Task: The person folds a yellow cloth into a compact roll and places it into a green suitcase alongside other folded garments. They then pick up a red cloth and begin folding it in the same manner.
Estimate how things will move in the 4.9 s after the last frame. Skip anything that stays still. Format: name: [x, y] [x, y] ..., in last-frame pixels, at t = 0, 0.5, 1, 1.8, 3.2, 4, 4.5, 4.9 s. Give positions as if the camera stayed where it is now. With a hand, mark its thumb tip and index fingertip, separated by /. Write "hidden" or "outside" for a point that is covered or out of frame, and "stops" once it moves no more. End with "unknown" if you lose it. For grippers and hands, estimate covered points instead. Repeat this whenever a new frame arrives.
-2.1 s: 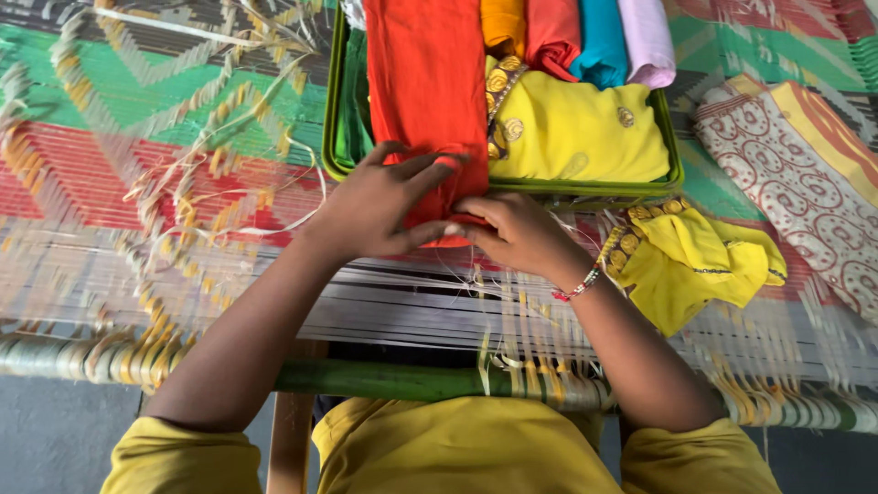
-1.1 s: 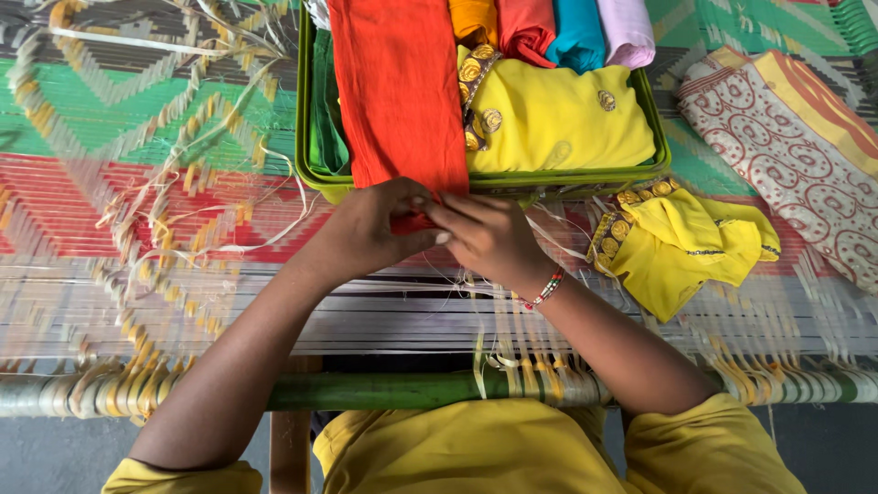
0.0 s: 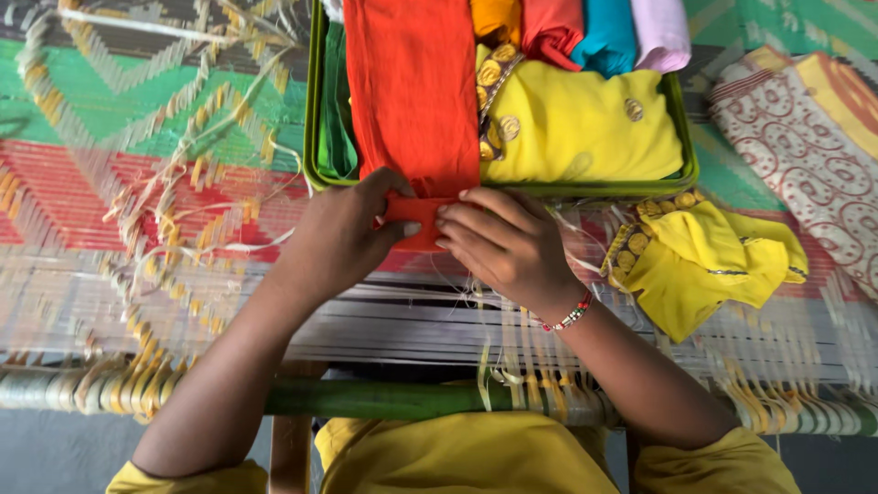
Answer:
red-orange cloth: [416, 121] [417, 125] [422, 118] [413, 93] [413, 98] [412, 106] [405, 111] [409, 98]
left hand: [413, 225]/[404, 196] [409, 244]/[409, 198] [415, 225]/[414, 202] [394, 226]/[408, 193] [391, 218]/[396, 175] [401, 218]/[398, 166] [391, 211]/[386, 176] [398, 221]/[384, 161]
right hand: [448, 239]/[449, 218] [459, 244]/[443, 225] [448, 237]/[449, 204] [450, 224]/[440, 191] [438, 207]/[430, 172] [438, 215]/[430, 173] [439, 235]/[427, 177] [438, 215]/[434, 160]

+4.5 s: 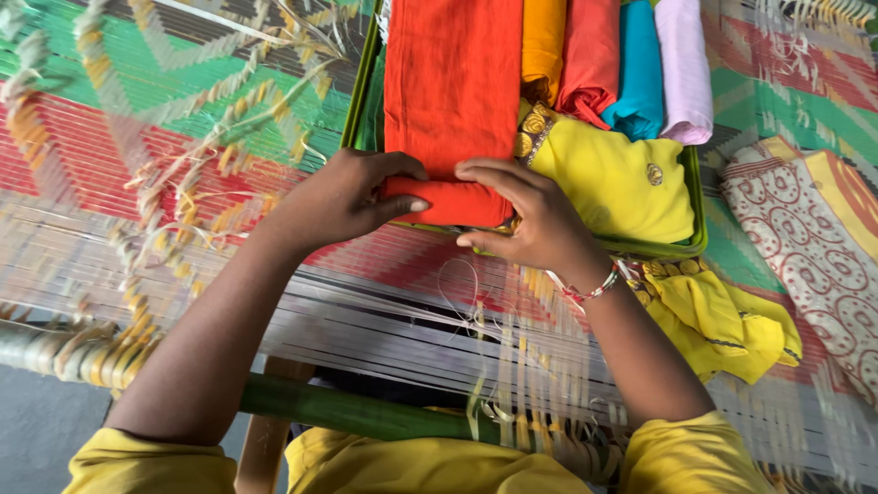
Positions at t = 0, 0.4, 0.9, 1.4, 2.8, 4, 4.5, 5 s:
left hand: [421, 207]/[422, 175] [427, 219]/[424, 160] [415, 202]/[411, 158] [426, 208]/[417, 149] [419, 233]/[422, 173] [406, 224]/[423, 166] [405, 215]/[401, 159] [412, 199]/[412, 135]
right hand: [463, 238]/[462, 181] [464, 220]/[469, 167] [480, 232]/[480, 147] [473, 223]/[480, 181] [462, 235]/[470, 182] [469, 225]/[478, 187] [470, 225]/[483, 166] [478, 191]/[493, 147]

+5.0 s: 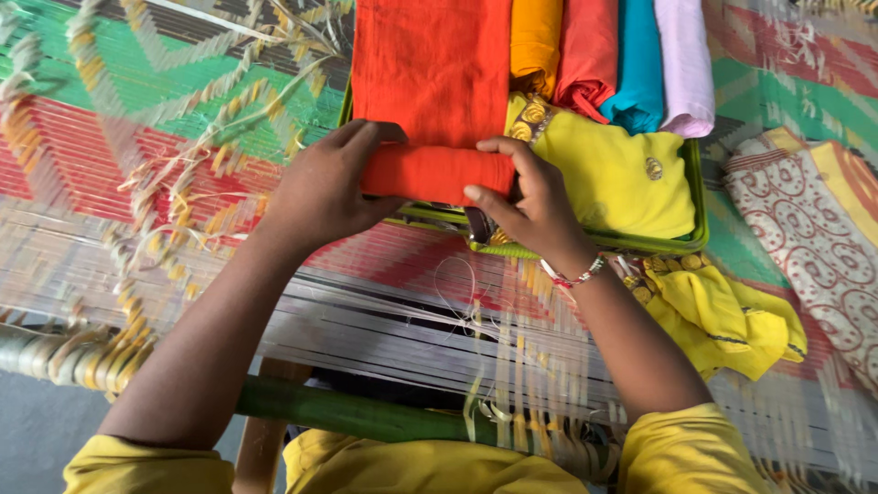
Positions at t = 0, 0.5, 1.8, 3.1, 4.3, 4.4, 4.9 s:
red-orange cloth: [432, 117] [423, 121] [411, 149] [413, 151] [421, 165] [417, 168] [420, 161]
left hand: [399, 206]/[397, 142] [402, 203]/[387, 144] [398, 231]/[392, 176] [401, 230]/[403, 149] [385, 211]/[380, 141] [383, 213]/[377, 144] [397, 200]/[381, 116]
right hand: [465, 195]/[479, 151] [451, 217]/[477, 143] [468, 227]/[460, 171] [456, 230]/[459, 170] [451, 213]/[475, 136] [445, 222]/[466, 148] [449, 196]/[470, 135]

